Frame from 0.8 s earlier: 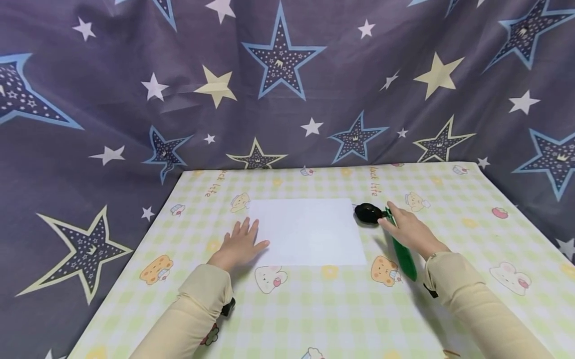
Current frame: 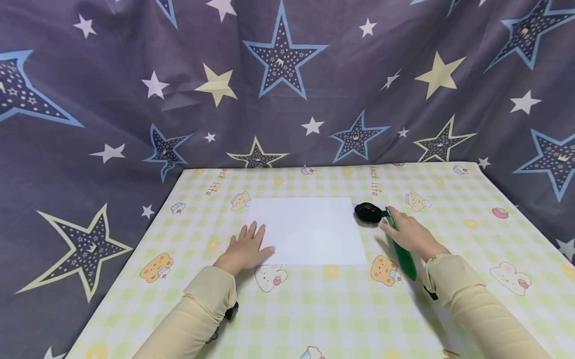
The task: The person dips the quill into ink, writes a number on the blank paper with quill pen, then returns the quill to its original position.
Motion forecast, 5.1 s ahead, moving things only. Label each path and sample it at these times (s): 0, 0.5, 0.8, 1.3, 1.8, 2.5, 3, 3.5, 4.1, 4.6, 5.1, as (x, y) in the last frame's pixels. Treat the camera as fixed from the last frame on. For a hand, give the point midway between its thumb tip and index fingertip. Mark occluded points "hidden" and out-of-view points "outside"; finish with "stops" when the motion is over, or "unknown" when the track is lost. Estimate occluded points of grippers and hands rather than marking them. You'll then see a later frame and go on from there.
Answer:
green feather quill pen: (400, 246) (400, 246) (400, 246) (400, 247) (402, 248) (397, 240) (390, 229) (390, 217) (390, 202) (409, 199) (421, 194)
right hand: (375, 214) (379, 220) (380, 222) (382, 225) (381, 225) (378, 220) (377, 209) (379, 196) (382, 194) (376, 202) (379, 197)

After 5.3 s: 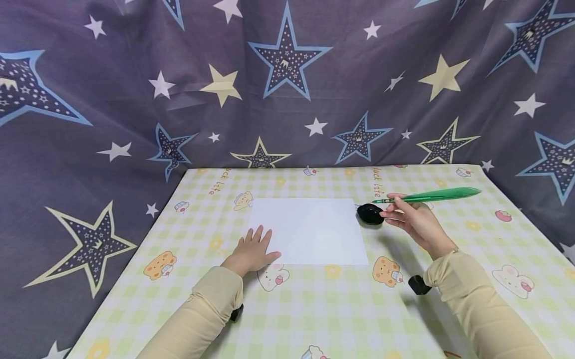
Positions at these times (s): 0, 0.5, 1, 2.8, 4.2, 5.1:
green feather quill pen: (426, 196) (418, 196) (418, 197) (409, 197) (379, 175) (345, 177)
right hand: (382, 197) (381, 199) (379, 202) (380, 211) (351, 188) (322, 191)

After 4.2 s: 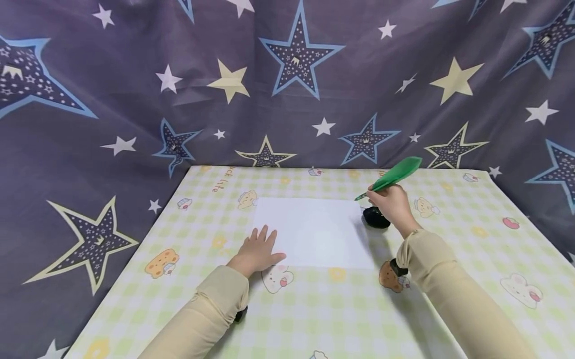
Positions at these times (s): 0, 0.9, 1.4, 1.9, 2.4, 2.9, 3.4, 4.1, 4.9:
green feather quill pen: (389, 178) (353, 179) (344, 181) (338, 182) (336, 183) (335, 184) stops
right hand: (359, 191) (329, 192) (322, 194) (316, 197) (315, 197) (315, 198) (315, 198) stops

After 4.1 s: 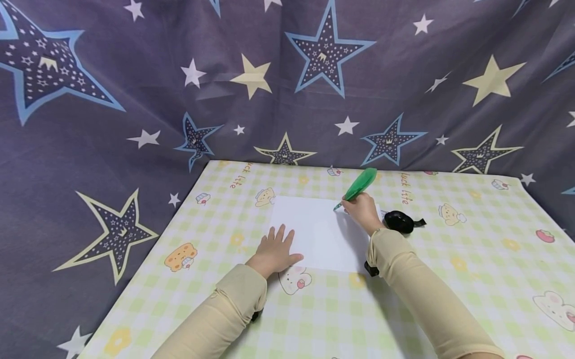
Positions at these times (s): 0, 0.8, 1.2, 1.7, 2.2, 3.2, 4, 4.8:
green feather quill pen: (357, 187) (356, 190) (355, 191) (355, 192) (354, 195) (354, 197) (354, 201) (356, 204)
right hand: (335, 200) (334, 203) (334, 205) (333, 207) (332, 209) (332, 214) (332, 218) (334, 222)

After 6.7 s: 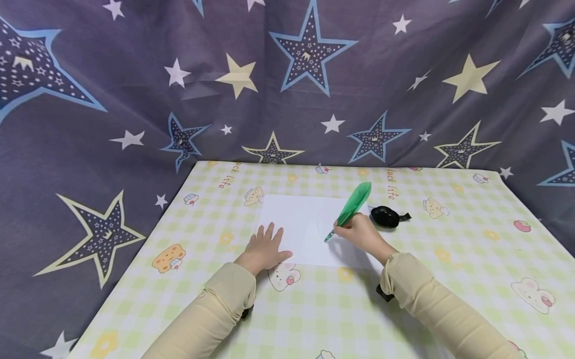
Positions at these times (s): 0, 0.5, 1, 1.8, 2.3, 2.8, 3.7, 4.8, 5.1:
green feather quill pen: (350, 208) (353, 211) (357, 212) (363, 213) (366, 212) (371, 211) (375, 208) (375, 203) (375, 202)
right hand: (328, 228) (331, 230) (334, 231) (341, 231) (344, 232) (349, 229) (353, 226) (353, 220) (353, 219)

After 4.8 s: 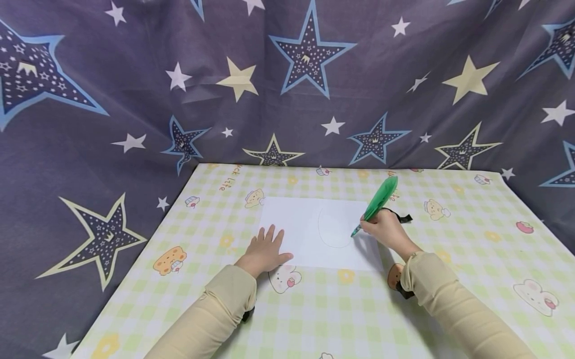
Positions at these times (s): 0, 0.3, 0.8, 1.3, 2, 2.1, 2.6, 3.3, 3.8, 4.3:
green feather quill pen: (376, 204) (375, 204) (374, 201) (374, 199) (371, 198) (371, 198) (369, 197) (366, 196) (363, 195) (361, 194)
right hand: (354, 222) (353, 221) (352, 219) (352, 218) (349, 216) (350, 215) (348, 214) (345, 212) (343, 212) (341, 211)

